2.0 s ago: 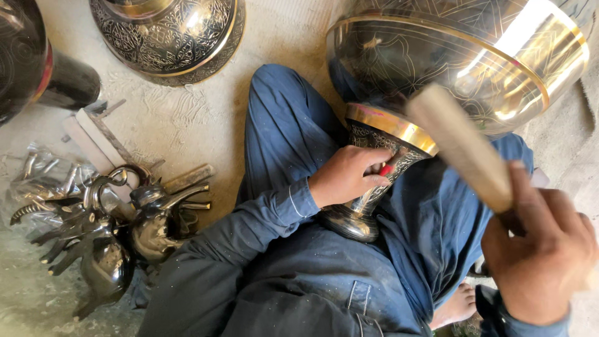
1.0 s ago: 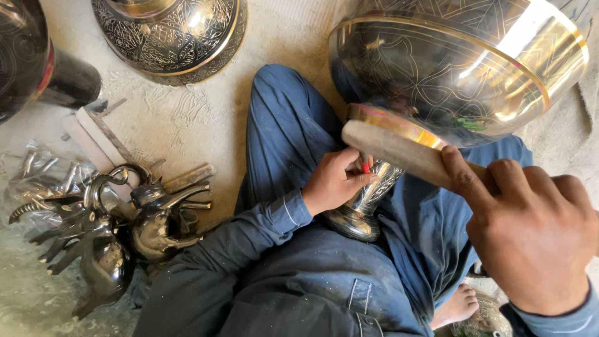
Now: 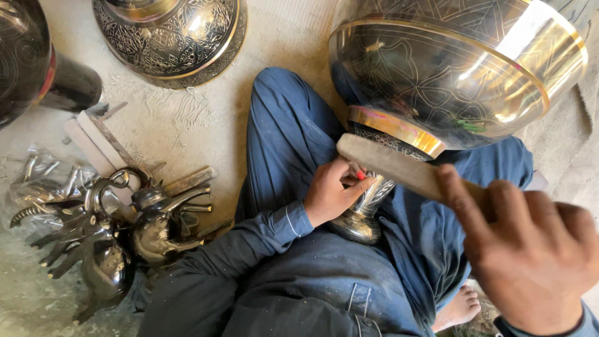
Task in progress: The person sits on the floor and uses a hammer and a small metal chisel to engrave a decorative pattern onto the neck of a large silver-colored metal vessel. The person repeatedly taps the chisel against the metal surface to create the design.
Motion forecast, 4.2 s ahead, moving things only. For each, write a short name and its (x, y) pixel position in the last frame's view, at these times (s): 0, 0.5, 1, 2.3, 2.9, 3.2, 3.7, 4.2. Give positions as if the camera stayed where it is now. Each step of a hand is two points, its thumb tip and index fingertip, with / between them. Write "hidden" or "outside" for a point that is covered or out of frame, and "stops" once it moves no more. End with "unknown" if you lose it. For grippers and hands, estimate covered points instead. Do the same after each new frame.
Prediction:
wooden stick mallet: (445, 184) (458, 176) (432, 193) (475, 204) (481, 174) (477, 171) (443, 181) (431, 199)
small metal chisel with red band: (359, 173) (369, 173) hidden (393, 181) (382, 172) (376, 173) (363, 177) hidden
left hand: (374, 183)/(364, 172) (377, 186)/(370, 172) (365, 187)/(359, 174) (391, 196)/(392, 182) (382, 186)/(390, 164) (381, 185)/(380, 167) (374, 186)/(361, 177) (366, 195)/(360, 177)
right hand: (480, 203)/(458, 170) (500, 192)/(470, 162) (457, 198)/(433, 166) (495, 233)/(498, 197) (491, 209)/(502, 172) (495, 204)/(492, 165) (478, 188)/(453, 154) (462, 203)/(426, 173)

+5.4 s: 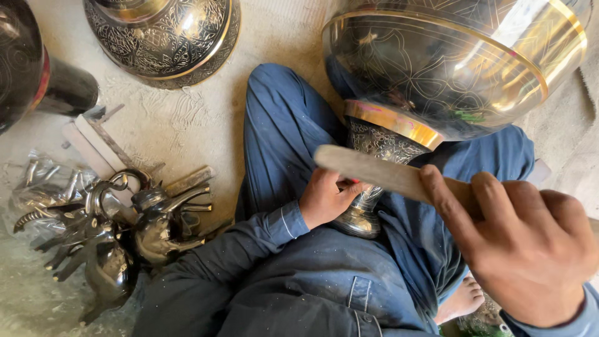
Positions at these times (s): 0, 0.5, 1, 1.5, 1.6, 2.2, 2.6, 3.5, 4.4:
wooden stick mallet: (432, 187) (426, 206) (466, 189) (487, 189) (477, 199) (460, 179) (438, 200) (478, 184) (431, 199)
small metal chisel with red band: (354, 181) (363, 180) (373, 180) (387, 179) (386, 180) (368, 182) (357, 175) (329, 156) outside
left hand: (364, 185)/(358, 170) (358, 193)/(355, 184) (379, 192)/(373, 179) (388, 193)/(392, 169) (387, 193)/(391, 171) (374, 191)/(367, 183) (363, 195)/(363, 182) (348, 155)/(332, 150) outside
right hand: (464, 189)/(433, 157) (455, 207)/(417, 178) (512, 226)/(492, 185) (507, 225)/(509, 189) (501, 223)/(494, 189) (493, 200)/(478, 167) (476, 214)/(448, 182) (506, 193)/(509, 158) (407, 199)/(409, 188)

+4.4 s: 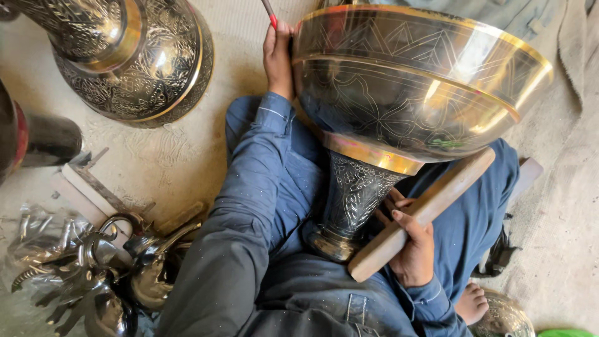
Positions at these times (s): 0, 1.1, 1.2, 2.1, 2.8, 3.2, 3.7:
wooden stick mallet: (423, 213) (516, 275) (515, 264) (466, 211) (468, 207) (463, 204) (467, 201)
small metal chisel with red band: (272, 19) (365, 179) (364, 175) (375, 177) (362, 172) (365, 175) (355, 172)
left hand: outside/(295, 7) (370, 182)/(367, 174) (370, 184)/(368, 172) (378, 187)/(380, 162) (370, 183)/(366, 165) (372, 185)/(368, 166) (365, 181)/(355, 166)
right hand: (399, 215)/(401, 203) (455, 248)/(483, 241) (442, 244)/(467, 236) (497, 233)/(485, 200) (476, 237)/(500, 205) (473, 234)/(497, 205) (460, 231)/(498, 204)

